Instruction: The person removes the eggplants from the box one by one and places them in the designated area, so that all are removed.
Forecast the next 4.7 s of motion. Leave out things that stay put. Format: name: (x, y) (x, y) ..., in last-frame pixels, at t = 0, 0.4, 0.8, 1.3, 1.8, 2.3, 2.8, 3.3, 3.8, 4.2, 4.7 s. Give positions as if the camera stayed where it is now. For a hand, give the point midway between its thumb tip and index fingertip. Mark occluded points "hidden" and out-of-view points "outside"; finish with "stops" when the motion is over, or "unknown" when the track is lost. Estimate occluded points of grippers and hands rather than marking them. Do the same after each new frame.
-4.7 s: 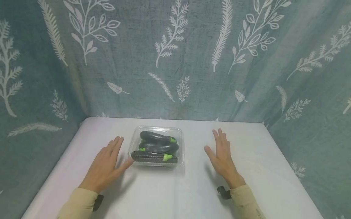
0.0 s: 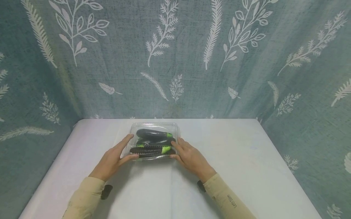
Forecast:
clear plastic clamshell box: (154, 142) (155, 142) (154, 142) (155, 141) (155, 136) (156, 132) stops
left hand: (131, 145) (131, 144) (131, 143) (127, 132) (128, 124) (131, 120) (133, 119) (135, 123) (125, 122) (119, 127) (124, 143)
right hand: (168, 149) (169, 146) (169, 146) (176, 130) (176, 126) (175, 124) (174, 122) (173, 123) (181, 120) (183, 118) (175, 119)

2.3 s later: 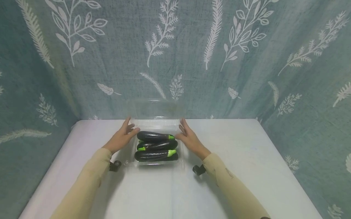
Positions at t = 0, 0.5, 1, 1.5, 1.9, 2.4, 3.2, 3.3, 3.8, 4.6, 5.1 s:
dark purple eggplant: (155, 155) (155, 155) (155, 155) (155, 155) (155, 155) (155, 155) (155, 155) (155, 155) (155, 156) (155, 156) (157, 147)
left hand: (130, 121) (133, 120) (135, 124) (125, 123) (118, 128) (124, 145) (130, 152) stops
right hand: (175, 125) (174, 123) (174, 124) (181, 121) (184, 119) (175, 120) (148, 144) (147, 146) (144, 152) (145, 154) (148, 146)

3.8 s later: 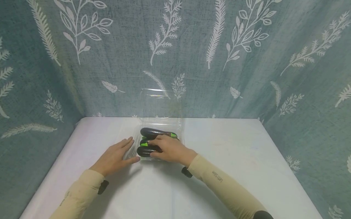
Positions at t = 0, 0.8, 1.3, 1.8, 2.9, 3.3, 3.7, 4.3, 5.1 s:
dark purple eggplant: (157, 151) (157, 152) (159, 143) (173, 134) (202, 134) (201, 137) (202, 136) stops
right hand: (146, 149) (147, 150) (151, 142) (165, 133) (195, 133) (195, 136) (195, 134) (194, 132) (169, 135)

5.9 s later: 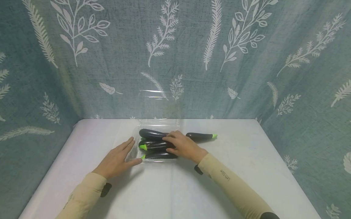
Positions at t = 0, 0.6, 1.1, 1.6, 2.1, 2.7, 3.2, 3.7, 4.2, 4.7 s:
dark purple eggplant: (159, 146) (159, 146) (159, 144) (163, 139) (165, 137) (170, 136) (179, 133) (188, 130) (198, 132) (201, 138)
right hand: (160, 144) (161, 144) (161, 143) (165, 139) (168, 136) (173, 135) (180, 134) (189, 130) (198, 133) (202, 139)

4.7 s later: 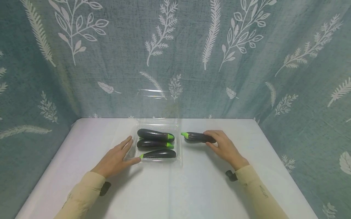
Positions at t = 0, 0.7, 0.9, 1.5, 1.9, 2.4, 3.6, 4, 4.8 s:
dark purple eggplant: (200, 137) (200, 144) (200, 144) (201, 144) (201, 144) (201, 144) (201, 141) stops

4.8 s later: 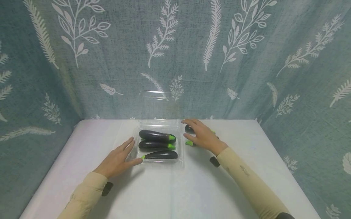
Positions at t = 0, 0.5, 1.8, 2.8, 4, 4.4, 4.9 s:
dark purple eggplant: (156, 136) (156, 136) (156, 136) (156, 137) (160, 134) (168, 134) (179, 136)
right hand: (178, 128) (161, 120) (151, 134) (151, 136) (159, 132) (168, 133) (178, 135)

